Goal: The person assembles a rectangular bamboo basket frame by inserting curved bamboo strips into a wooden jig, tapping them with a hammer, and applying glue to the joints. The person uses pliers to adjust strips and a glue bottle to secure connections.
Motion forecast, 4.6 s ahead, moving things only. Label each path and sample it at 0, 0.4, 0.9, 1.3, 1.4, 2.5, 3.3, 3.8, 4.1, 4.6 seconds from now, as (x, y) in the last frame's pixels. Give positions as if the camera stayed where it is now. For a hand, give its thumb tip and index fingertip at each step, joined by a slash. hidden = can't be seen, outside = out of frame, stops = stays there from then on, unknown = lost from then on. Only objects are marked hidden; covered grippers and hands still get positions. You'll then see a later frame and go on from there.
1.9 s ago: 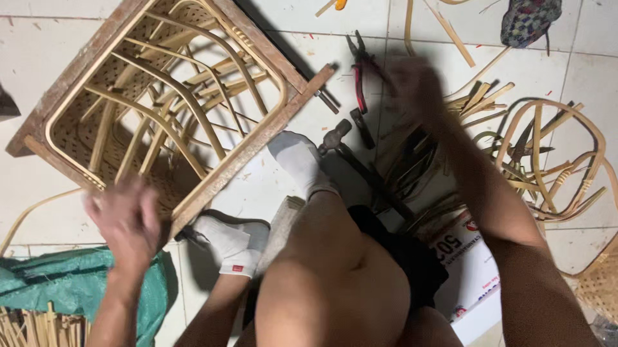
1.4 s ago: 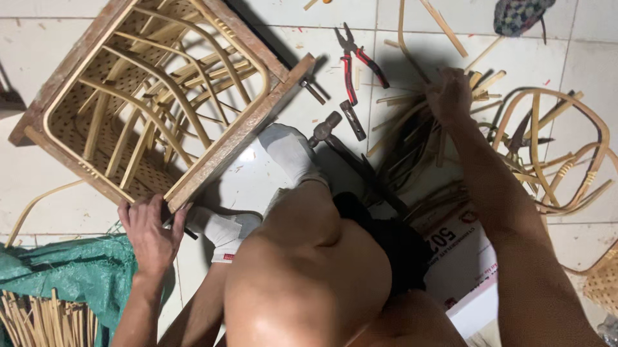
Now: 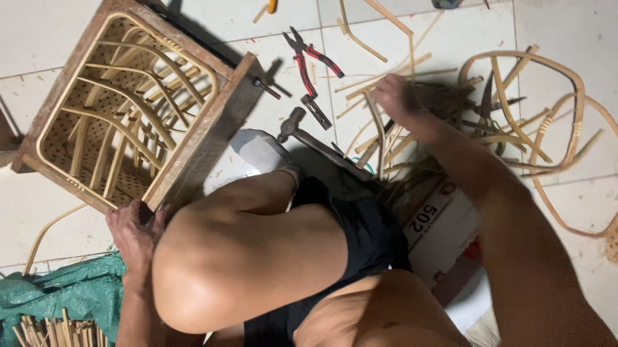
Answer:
wooden jig with bamboo basket: (130, 114) (149, 134) (157, 133) (161, 128) (160, 130) (177, 131) (159, 162) (158, 164) (149, 168) (173, 147)
ball-peen hammer: (319, 147) (319, 147) hidden hidden hidden hidden (322, 168) (336, 154) (274, 129) (243, 188)
curved bamboo strip: hidden (306, 92) (145, 178) (147, 172) (143, 173) (151, 181) (121, 189) stops
left hand: (164, 209)/(141, 203) (180, 219)/(158, 215) (179, 229)/(155, 217) (181, 230)/(161, 219) (181, 231)/(161, 220) (88, 169)/(76, 145) (192, 246)/(178, 223) (196, 247)/(179, 230) (193, 250)/(177, 233) (161, 259)/(152, 255)
right hand: (379, 92)/(383, 92) (295, 18)/(291, 10) (71, 128)/(84, 131) (75, 128)/(96, 139) (71, 131)/(94, 142) (81, 154)/(78, 149) (317, 162)/(321, 147) (336, 169)/(341, 163) (279, 139)/(275, 125) (248, 194)/(231, 178)

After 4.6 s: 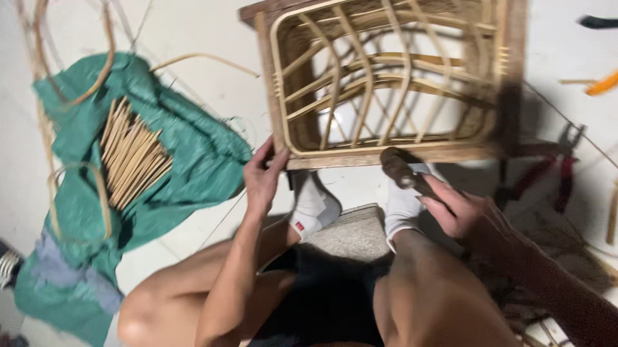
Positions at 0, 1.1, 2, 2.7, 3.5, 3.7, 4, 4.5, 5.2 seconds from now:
wooden jig with bamboo basket: (388, 77) (373, 73) outside (368, 41) (364, 53) (361, 55) (364, 56) (372, 46) (365, 47)
ball-peen hammer: (420, 185) outside outside (503, 20) (460, 74) (460, 116) (461, 141) (282, 110) (278, 29)
left hand: (283, 151)/(273, 136) (316, 155)/(307, 149) (292, 46)/(264, 30) (294, 123)/(287, 107) (295, 124)/(288, 107) (294, 122)/(287, 106) (296, 121)/(289, 106) (314, 152)/(277, 114) (304, 148)/(283, 111)
right hand: (428, 201)/(427, 172) outside outside (502, 39)/(492, 31) (467, 87)/(464, 67) (460, 131)/(463, 106) (467, 158)/(470, 133) (321, 127)/(312, 101) (297, 41)/(300, 45)

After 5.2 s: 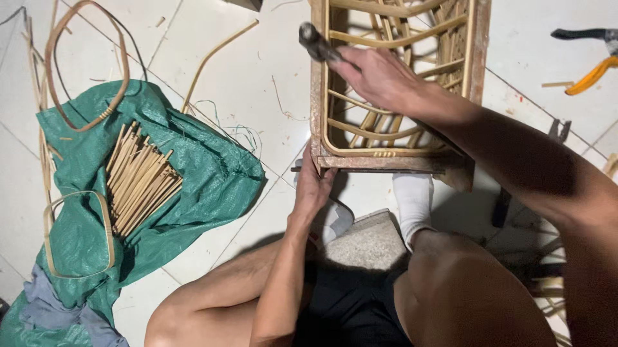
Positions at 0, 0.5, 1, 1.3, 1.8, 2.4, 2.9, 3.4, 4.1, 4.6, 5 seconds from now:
wooden jig with bamboo basket: (396, 72) (406, 75) (391, 77) (398, 80) (396, 87) (383, 89) (386, 74) (389, 73) (370, 61) (365, 82) (358, 79)
ball-peen hammer: (330, 54) (341, 35) (457, 192) (422, 184) (374, 194) (479, 241) (449, 198) stops
red-handled pliers: (558, 137) (558, 137) (558, 137) (558, 137) (558, 137) (558, 137) (558, 137) (558, 137) (616, 192) (429, 190) (340, 173)
left hand: (335, 170)/(315, 134) (370, 179)/(354, 156) (355, 174)/(358, 151) (339, 177)/(365, 157) (310, 151)/(306, 139) (376, 184)/(380, 162) (361, 185)/(343, 175) (385, 161)/(339, 164) (357, 147)/(317, 144) (316, 174)/(301, 175) (306, 154)/(295, 172)
right hand: (341, 66)/(339, 69) (354, 49)/(354, 56) (457, 209)/(455, 180) (421, 203)/(421, 173) (388, 210)/(381, 182) (465, 253)/(476, 231) (496, 244)/(508, 235) (521, 203)/(537, 195) (551, 196)/(570, 190) (459, 199)/(437, 178) (405, 174)/(400, 165)

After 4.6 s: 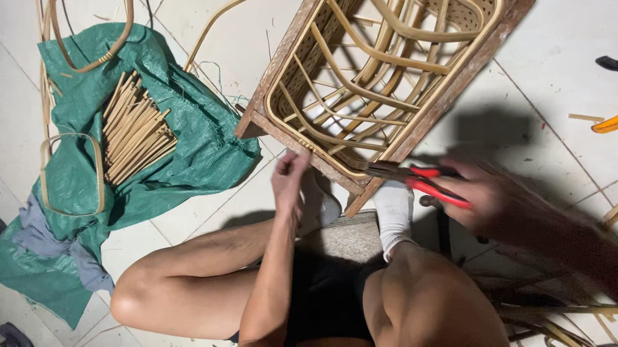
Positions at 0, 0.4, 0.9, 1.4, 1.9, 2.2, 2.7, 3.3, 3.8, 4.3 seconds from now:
wooden jig with bamboo basket: (377, 72) (371, 67) (372, 70) (377, 60) (377, 63) (379, 63) (379, 64) (381, 69) (367, 56) (370, 71)
red-handled pliers: (415, 177) (369, 153) (373, 155) (342, 123) (304, 103) (307, 103) (299, 105) (306, 111) (339, 137) (342, 154)
left hand: (310, 156)/(296, 154) (304, 134)/(290, 150) (308, 136)/(294, 153) (334, 151)/(320, 169) (315, 135)/(304, 156) (318, 142)/(306, 161) (320, 141)/(308, 161) (320, 143)/(308, 163) (334, 153)/(322, 172) (336, 160)/(326, 177)
right hand: (443, 203)/(426, 180) (396, 170)/(393, 160) (397, 171)/(393, 162) (367, 146)/(376, 136) (339, 92)/(350, 91) (339, 83)/(345, 75) (333, 91)/(317, 69) (338, 104)/(346, 89) (367, 153)/(380, 151) (363, 167)/(378, 158)

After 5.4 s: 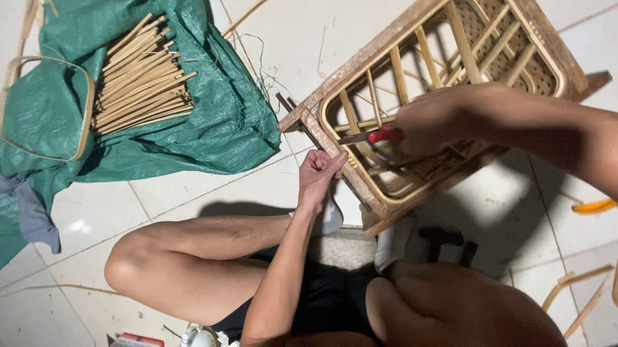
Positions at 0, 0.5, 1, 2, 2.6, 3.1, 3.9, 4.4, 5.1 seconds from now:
wooden jig with bamboo basket: (439, 96) (430, 102) (422, 98) (415, 100) (413, 96) (428, 88) (419, 80) (430, 74) (426, 70)
red-handled pliers: (380, 136) (353, 112) (351, 124) (362, 121) (484, 174) (479, 197) (478, 196) (453, 126) (366, 68)
left hand: (342, 156)/(329, 161) (343, 151)/(327, 157) (342, 149)/(329, 154) (354, 142)/(340, 148) (341, 167)/(315, 149) (295, 114)/(309, 117) (300, 95)/(290, 88) (314, 62)/(298, 63) (338, 94)/(300, 66)
right hand: (407, 150)/(414, 155) (379, 115)/(390, 110) (378, 120)/(380, 115) (390, 124)/(404, 123) (469, 200)/(470, 182) (462, 216)/(460, 212) (479, 207)/(470, 212) (460, 164)/(448, 140) (390, 77)/(408, 70)

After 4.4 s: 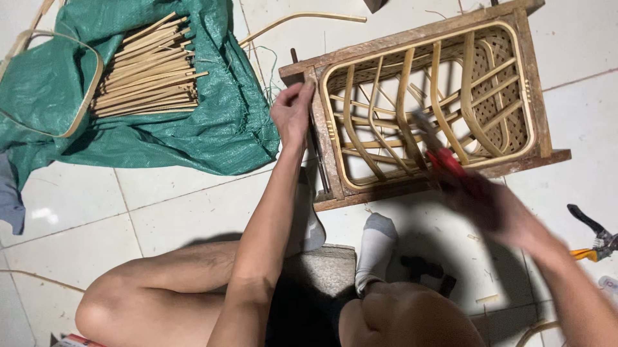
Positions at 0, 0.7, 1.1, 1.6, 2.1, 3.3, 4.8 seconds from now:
wooden jig with bamboo basket: (425, 108) (422, 104) (421, 98) (419, 97) (422, 98) (412, 105) (434, 102)
red-handled pliers: (444, 162) (362, 95) (360, 99) (357, 101) (363, 92) (479, 231) (529, 215)
glue bottle with red cap: (609, 285) (609, 285) (609, 285) (609, 285) (609, 285) (609, 285) (591, 53)
left hand: (313, 83)/(297, 82) (334, 117)/(299, 85) (338, 119)/(301, 90) (336, 117)/(302, 92) (330, 102)/(314, 94) (308, 121)/(290, 120) (387, 81)/(375, 54)
right hand: (449, 200)/(439, 175) (387, 107)/(404, 102) (383, 110)/(393, 102) (383, 114)/(397, 119) (375, 108)/(393, 121) (461, 246)/(481, 246) (550, 86)/(566, 73)

